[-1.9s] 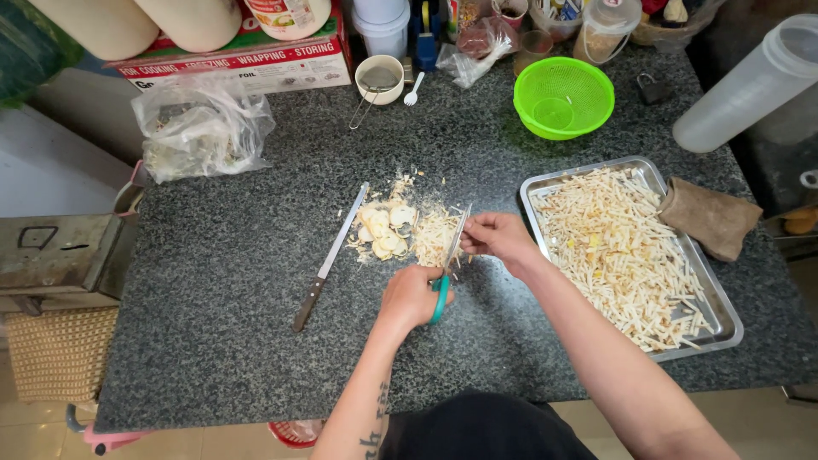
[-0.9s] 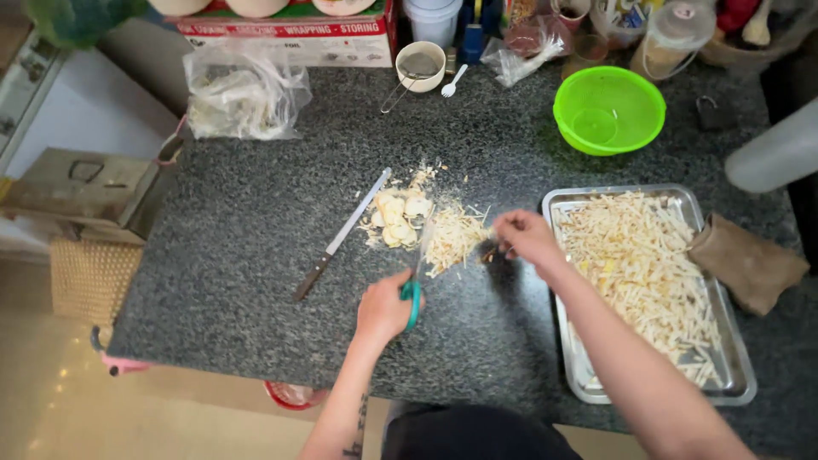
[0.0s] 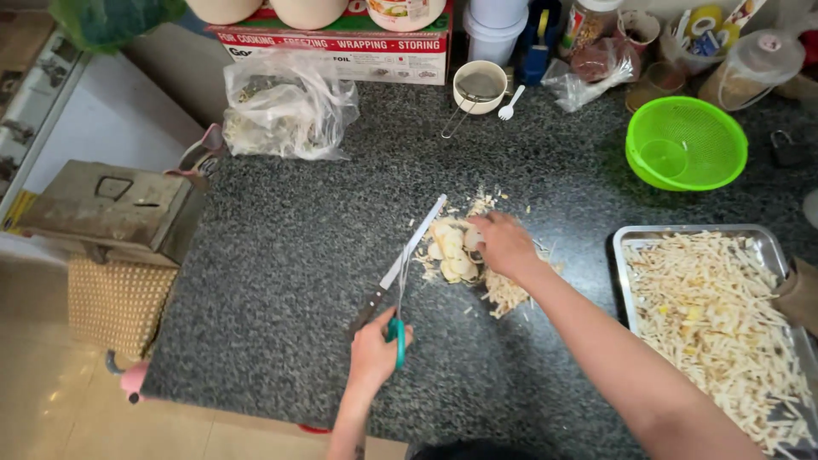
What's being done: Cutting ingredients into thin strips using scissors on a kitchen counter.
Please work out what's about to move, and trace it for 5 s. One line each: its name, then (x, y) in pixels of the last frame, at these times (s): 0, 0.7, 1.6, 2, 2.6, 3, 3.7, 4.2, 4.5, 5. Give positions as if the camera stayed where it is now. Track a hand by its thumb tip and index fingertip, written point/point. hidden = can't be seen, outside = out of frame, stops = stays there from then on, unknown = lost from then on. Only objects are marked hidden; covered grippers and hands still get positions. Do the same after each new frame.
teal-handled scissors: (399, 314) (410, 309) (506, 305) (502, 303) (511, 306) (511, 302) (508, 310) stops
pale round ingredient slice: (472, 239) (477, 240) (542, 259) (551, 264) (551, 269) (550, 270) stops
left hand: (409, 334)/(395, 312) (418, 330)/(403, 306) (517, 337)/(503, 306) (511, 335)/(498, 304) (519, 335)/(506, 310) (517, 331)/(506, 314) (507, 339)/(498, 332) stops
right hand: (483, 245)/(472, 220) (480, 246)/(480, 229) (539, 259)/(540, 258) (541, 263)/(550, 260) (535, 268)/(542, 263) (533, 269)/(541, 270) (530, 272)/(535, 277) stops

